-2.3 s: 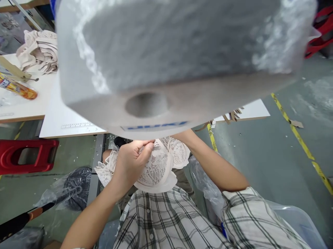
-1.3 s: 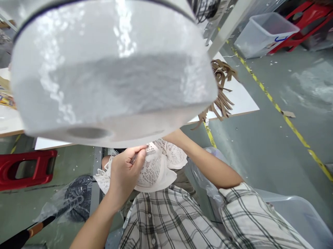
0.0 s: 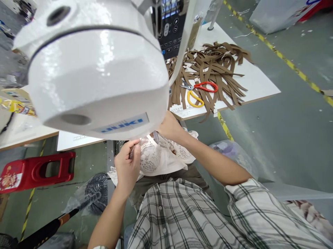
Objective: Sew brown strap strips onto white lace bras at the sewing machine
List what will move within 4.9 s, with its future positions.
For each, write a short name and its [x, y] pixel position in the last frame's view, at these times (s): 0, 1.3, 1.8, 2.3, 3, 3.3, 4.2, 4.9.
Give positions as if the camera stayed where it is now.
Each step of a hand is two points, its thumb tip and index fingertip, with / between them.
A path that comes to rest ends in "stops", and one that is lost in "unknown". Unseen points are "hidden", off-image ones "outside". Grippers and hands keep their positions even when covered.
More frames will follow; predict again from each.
white lace bra: [152, 158] [160, 153] [162, 152] [158, 152] [154, 155] [153, 155] [188, 179] [206, 211]
brown strap strip: hidden hidden hidden hidden [157, 133] [156, 132] [169, 141] [195, 166]
left hand: [137, 147]/[139, 142] [156, 150]/[153, 137] [157, 150]/[153, 137] [149, 150]/[138, 139] [145, 147]/[139, 142] [145, 148]/[138, 143] [165, 159]/[172, 155] [155, 175]/[154, 166]

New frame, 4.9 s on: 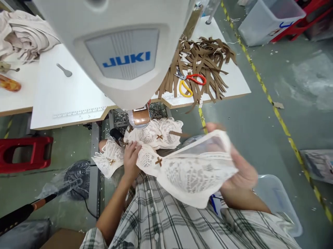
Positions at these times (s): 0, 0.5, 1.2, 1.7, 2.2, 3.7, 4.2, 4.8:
white lace bra: hidden [107, 155] [137, 174] [175, 146] [160, 145] [136, 139] stops
left hand: [142, 154]/[141, 145] [122, 148]/[124, 139] [129, 169]/[128, 179] [156, 133]/[157, 137] [157, 142]/[159, 133] [133, 125]/[137, 115] [140, 127]/[146, 121] [138, 119]/[143, 116]
right hand: [234, 155]/[207, 129] [184, 126]/[185, 120] [141, 181]/[148, 171] [177, 99]/[179, 101] [183, 53]/[188, 65] unknown

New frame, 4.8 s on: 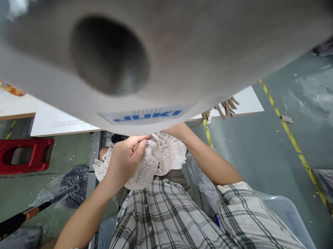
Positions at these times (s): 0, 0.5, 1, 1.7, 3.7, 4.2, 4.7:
white lace bra: [144, 165] [145, 165] [147, 162] [145, 161] [152, 151] stops
left hand: [144, 141]/[149, 137] [145, 141]/[150, 137] [144, 143]/[149, 140] [138, 144]/[142, 141] [153, 149]/[152, 135] [153, 150]/[152, 134] [145, 150]/[142, 138]

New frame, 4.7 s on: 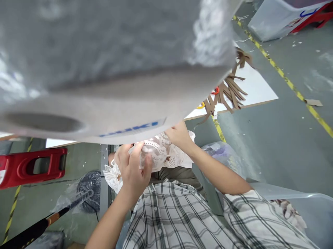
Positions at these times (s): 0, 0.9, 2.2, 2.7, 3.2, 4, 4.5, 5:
white lace bra: [155, 154] [152, 157] [146, 173] hidden hidden hidden hidden hidden
white lace bra: hidden hidden hidden hidden [159, 201] [165, 204] [168, 198] [169, 194]
brown strap strip: hidden [157, 129] [169, 181] hidden hidden hidden hidden hidden
left hand: [148, 154]/[143, 142] [138, 145]/[139, 148] [139, 170]/[133, 179] unknown
right hand: [160, 121]/[158, 118] [161, 146]/[163, 141] [155, 198]/[155, 190] [169, 194]/[161, 178] [168, 207]/[159, 198] [189, 58]/[192, 60] [191, 61]/[197, 60] unknown

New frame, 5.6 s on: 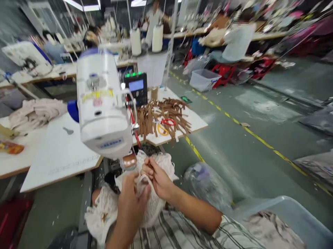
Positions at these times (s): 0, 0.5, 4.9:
white lace bra: [148, 202] [143, 211] [134, 176]
brown strap strip: [145, 163] [139, 173] hidden
left hand: [146, 185]/[143, 177] [143, 188]/[139, 200] [122, 168]/[122, 162]
right hand: [151, 155]/[147, 163] [146, 162]/[142, 168] [128, 145]/[128, 146]

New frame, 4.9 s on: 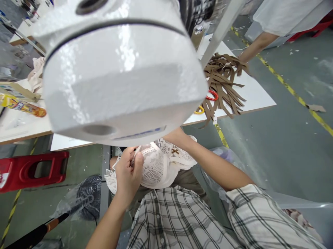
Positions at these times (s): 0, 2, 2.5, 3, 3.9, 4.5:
white lace bra: [155, 166] [164, 159] [160, 158] [159, 160] [159, 161] [186, 194]
brown strap strip: hidden hidden hidden hidden [158, 133] [167, 160]
left hand: [139, 153]/[139, 145] [160, 155]/[157, 139] [151, 155]/[141, 143] [146, 152]/[141, 145] [141, 152]/[135, 145] [165, 159]/[169, 171]

